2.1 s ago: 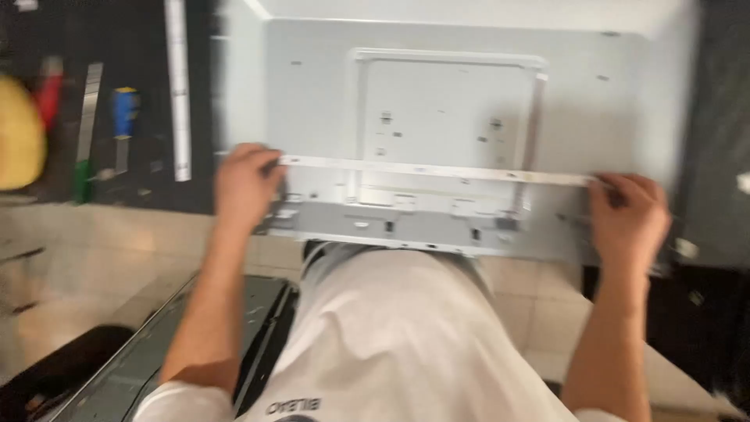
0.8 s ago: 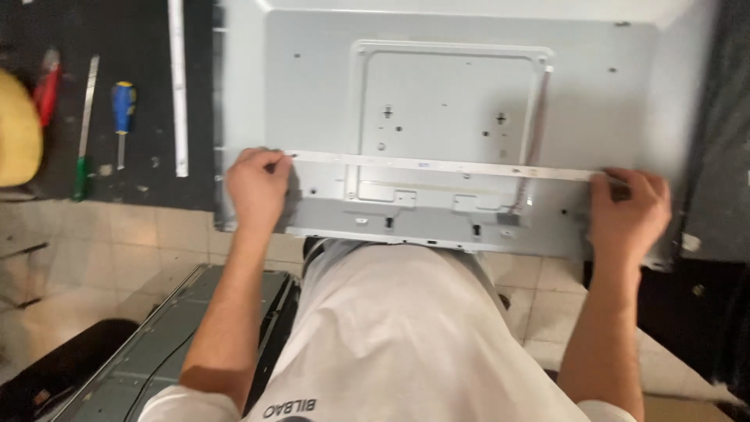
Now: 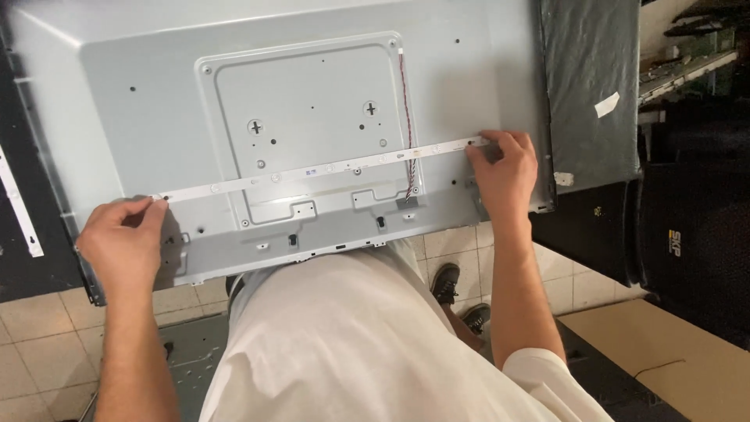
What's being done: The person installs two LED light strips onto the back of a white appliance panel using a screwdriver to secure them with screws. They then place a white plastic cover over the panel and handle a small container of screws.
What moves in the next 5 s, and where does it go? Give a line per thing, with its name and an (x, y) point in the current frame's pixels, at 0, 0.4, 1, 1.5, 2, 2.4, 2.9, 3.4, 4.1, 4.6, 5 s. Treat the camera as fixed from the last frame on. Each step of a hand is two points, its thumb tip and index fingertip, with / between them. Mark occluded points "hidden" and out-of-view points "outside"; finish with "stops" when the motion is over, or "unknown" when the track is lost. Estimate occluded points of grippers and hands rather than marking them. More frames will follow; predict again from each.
red and black twisted wire: (409, 124) (409, 124) (409, 124) (409, 124) (399, 126) (395, 127) (391, 129) (402, 120) stops
left hand: (160, 203)/(149, 204) (157, 203)/(149, 204) (167, 200)/(146, 205) (190, 197)/(146, 207) (190, 196)/(144, 206) (189, 196)/(145, 208) (190, 197)/(146, 208) (189, 197)/(150, 202) (161, 202)/(148, 197) (166, 203)/(164, 196) (154, 204)/(153, 198)
right hand: (471, 150)/(480, 136) (478, 147)/(480, 137) (449, 146)/(481, 138) (441, 143)/(455, 135) (410, 174)/(414, 182) (414, 181)/(411, 186) (411, 177)/(408, 179) (423, 167)/(423, 159) (417, 153)/(415, 150) (420, 151)/(416, 148) (418, 155)/(410, 153)

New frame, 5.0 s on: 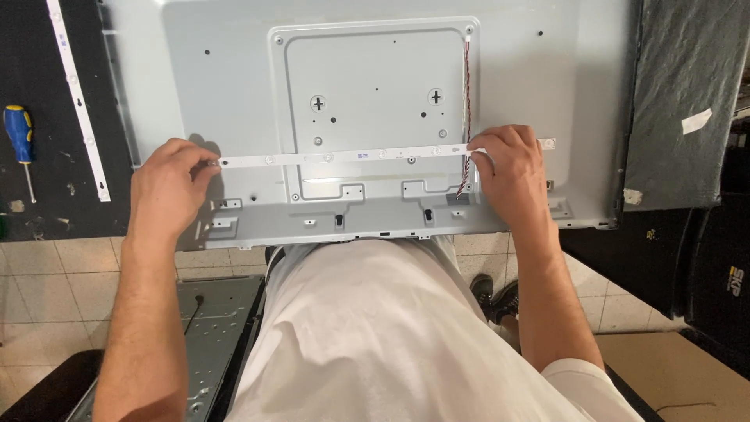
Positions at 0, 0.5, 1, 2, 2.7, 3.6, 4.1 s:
blue and yellow screwdriver: (22, 145) (22, 145) (22, 145) (22, 145) (22, 149) (210, 156) (343, 134)
left hand: (213, 167)/(213, 162) (211, 167)/(212, 157) (213, 163)/(208, 159) (212, 163)/(205, 162) (52, 146)/(11, 139) (203, 154)/(200, 146) (332, 129)/(323, 122)
right hand: (479, 152)/(471, 149) (474, 152)/(467, 147) (543, 163)/(550, 141) (532, 159)/(547, 140) (448, 163)/(450, 146) (549, 32)/(550, 37) (568, 0)/outside

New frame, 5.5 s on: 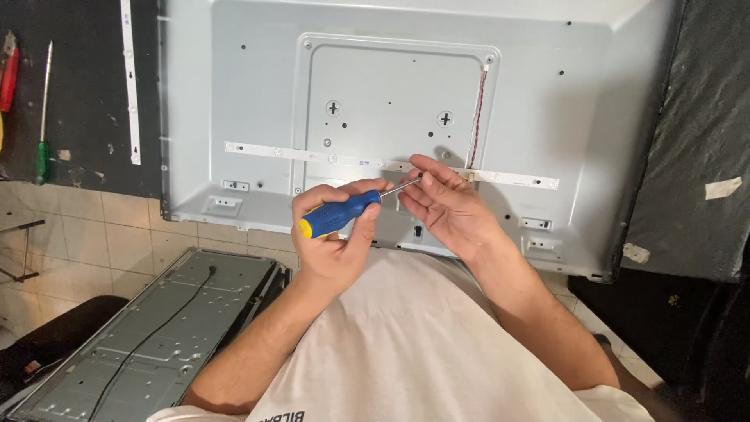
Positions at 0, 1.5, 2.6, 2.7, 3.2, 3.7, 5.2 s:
blue and yellow screwdriver: (357, 205) (386, 171) (412, 169) (415, 168) (386, 168) (356, 167) (333, 164)
small black screw: (420, 177) (401, 167) hidden hidden hidden (400, 165) (400, 165)
left hand: (382, 207)/(348, 200) (395, 178)/(381, 162) (414, 179)/(376, 184) (414, 183)/(383, 188) (393, 188)/(384, 198) (330, 164)/(329, 165) (320, 164)/(315, 162)
right hand: (425, 178)/(415, 158) (476, 153)/(466, 154) (416, 173)/(411, 177) (417, 174)/(410, 172) (417, 178)/(417, 187) (466, 185)/(476, 186) (474, 192)/(476, 195)

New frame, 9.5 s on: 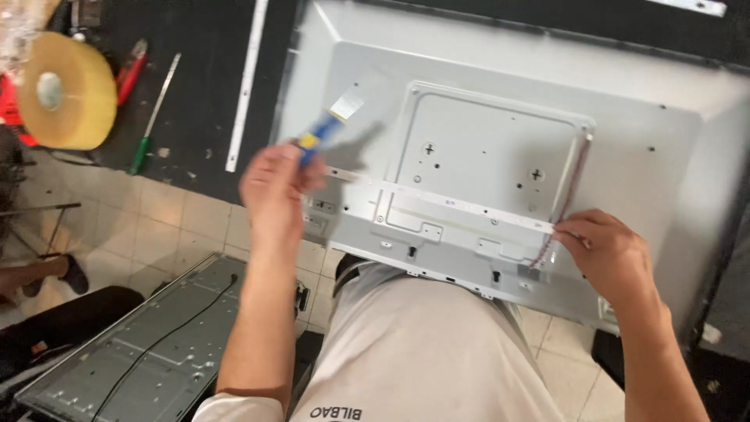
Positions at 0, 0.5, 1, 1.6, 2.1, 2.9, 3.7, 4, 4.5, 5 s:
white LED strip: (253, 49) (253, 49) outside outside (603, 98) (519, 114) (516, 106) stops
blue and yellow screwdriver: (319, 132) (210, 129) stops
red and black twisted wire: (571, 197) (571, 197) (571, 197) (571, 197) (571, 197) (571, 197) (563, 212) (555, 208) (553, 214) (549, 214)
left hand: (294, 151)/(293, 151) (213, 151)/(201, 144) (252, 104)/(241, 95) (203, 89)/(205, 84) (432, 151)/(438, 134) (424, 116)/(429, 100) (410, 101)/(418, 87) stops
right hand: (559, 233)/(558, 229) (562, 238)/(556, 232) (561, 240)/(559, 238) (576, 240)/(572, 239) (714, 158)/(726, 142) (675, 160)/(674, 150) (574, 151)/(584, 146) (551, 167)/(556, 177) (542, 190)/(537, 195) (541, 199)/(537, 200)

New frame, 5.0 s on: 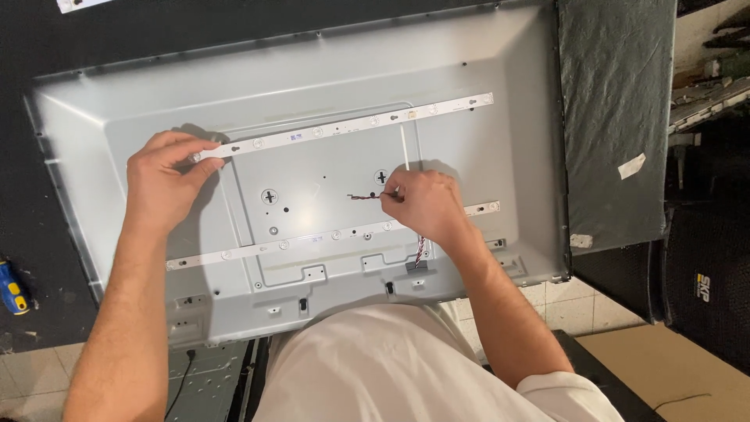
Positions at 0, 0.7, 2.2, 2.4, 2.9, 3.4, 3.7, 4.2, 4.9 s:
red and black twisted wire: (408, 207) (414, 193) stops
left hand: (221, 160)/(216, 143) (220, 159)/(220, 143) (155, 169)/(155, 161) (157, 169)/(155, 162) (154, 166)/(145, 164) (150, 165)/(144, 164) (149, 159)/(141, 163) (144, 160)/(143, 154) (259, 156)/(249, 136)
right hand: (394, 197)/(393, 198) (459, 123)/(487, 98) (479, 116)/(489, 102) (482, 113)/(493, 100) (496, 110)/(494, 98) (494, 107)/(489, 97) stops

